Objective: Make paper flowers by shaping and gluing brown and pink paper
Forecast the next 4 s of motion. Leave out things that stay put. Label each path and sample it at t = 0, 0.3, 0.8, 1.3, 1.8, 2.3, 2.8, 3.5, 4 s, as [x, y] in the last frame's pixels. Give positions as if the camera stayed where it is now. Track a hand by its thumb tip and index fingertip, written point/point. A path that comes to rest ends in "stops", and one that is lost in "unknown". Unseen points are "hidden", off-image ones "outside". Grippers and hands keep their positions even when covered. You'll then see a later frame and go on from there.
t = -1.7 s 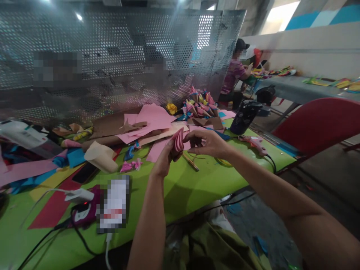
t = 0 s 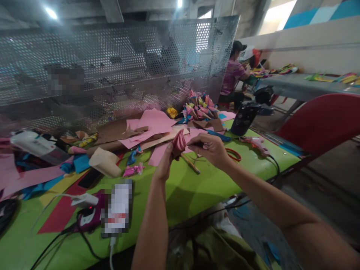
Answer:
pink and brown paper flower: [178, 145] [179, 141] [179, 143] [183, 142] [189, 146] [191, 146] [194, 147] [194, 147] [191, 147]
left hand: [172, 141]/[181, 142] [175, 143]/[181, 140] [174, 143]/[182, 142] [179, 147]/[181, 140] [185, 152]/[186, 143] [189, 151]/[191, 144] [193, 153]/[193, 146] stops
right hand: [188, 146]/[187, 147] [184, 148]/[183, 149] [186, 148]/[183, 151] [202, 145]/[200, 146] [241, 146]/[239, 144] [207, 161]/[199, 159] [202, 160]/[194, 155] [204, 161]/[196, 157] [260, 150]/[263, 143]

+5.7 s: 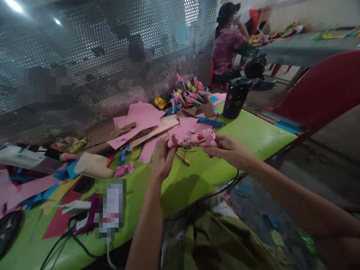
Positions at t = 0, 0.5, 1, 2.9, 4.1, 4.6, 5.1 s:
pink and brown paper flower: [173, 142] [173, 142] [173, 142] [172, 143] hidden [166, 142] [167, 143]
pink hot glue gun: [203, 137] [202, 137] [203, 137] [203, 144] [233, 123] [243, 124] [244, 128]
right hand: [200, 148]/[200, 147] [199, 147]/[211, 150] [200, 149]/[212, 151] [198, 155]/[201, 155] [227, 131]/[230, 138] [241, 128]/[245, 133] [243, 124]/[247, 125]

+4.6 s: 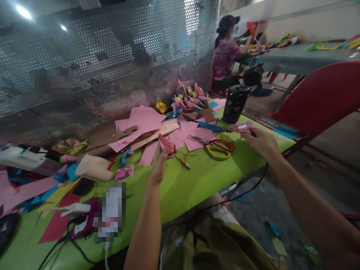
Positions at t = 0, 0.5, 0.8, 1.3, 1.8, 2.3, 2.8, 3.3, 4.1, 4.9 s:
pink and brown paper flower: [167, 146] [168, 146] [169, 147] [170, 146] [172, 145] [171, 145] [171, 146] [171, 146] [174, 146] [174, 147]
left hand: [166, 147]/[167, 140] [167, 147]/[170, 142] [166, 147]/[171, 143] [167, 146]/[171, 143] [169, 147]/[173, 144] [171, 150]/[173, 144] stops
right hand: [241, 133]/[245, 137] [243, 129]/[247, 130] [194, 141]/[193, 138] [173, 147]/[171, 147] [176, 145]/[174, 145] [175, 146]/[174, 147] [174, 146]/[174, 148] [175, 150]/[176, 149] [178, 149]/[178, 149] [179, 150]/[180, 150]

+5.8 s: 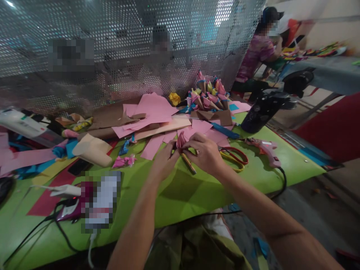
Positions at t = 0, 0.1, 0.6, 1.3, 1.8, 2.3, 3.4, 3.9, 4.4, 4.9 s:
right hand: [184, 149]/[182, 150] [185, 149]/[182, 150] [187, 149]/[184, 150] [188, 152]/[185, 153] [187, 150]/[186, 148] [188, 151]/[186, 153] [184, 155]/[188, 154] [184, 156]/[188, 155] [183, 153]/[193, 153] [185, 151]/[194, 152]

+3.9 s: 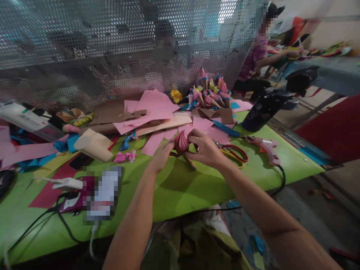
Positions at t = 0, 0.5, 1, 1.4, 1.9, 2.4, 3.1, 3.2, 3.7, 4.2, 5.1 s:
left hand: [176, 142]/[184, 139] [177, 142]/[185, 139] [183, 146]/[187, 140] [183, 147]/[187, 139] [183, 146]/[187, 141] [185, 147]/[188, 142] [182, 143]/[186, 142] [182, 142]/[185, 141] [186, 148]/[187, 138] stops
right hand: [184, 152]/[189, 151] [183, 150]/[194, 150] [186, 147]/[195, 148] [184, 148]/[192, 147] [183, 148]/[192, 147] [185, 147]/[192, 146] [185, 147]/[191, 146] [184, 147]/[191, 146] [184, 147]/[191, 145] [184, 146]/[188, 144] [184, 146]/[187, 144]

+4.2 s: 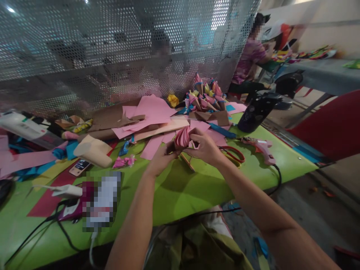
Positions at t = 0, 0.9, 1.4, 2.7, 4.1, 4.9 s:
pink and brown paper flower: [182, 140] [182, 140] [174, 138] [177, 140] [175, 136] [179, 136]
left hand: [183, 151]/[183, 142] [183, 152]/[182, 144] [179, 149]/[175, 137] [180, 149]/[174, 139] [177, 147]/[169, 137] [177, 146]/[174, 136]
right hand: [182, 149]/[186, 147] [182, 149]/[185, 147] [187, 140]/[185, 138] [187, 142]/[185, 139] [186, 142]/[185, 138] [188, 139]/[188, 137]

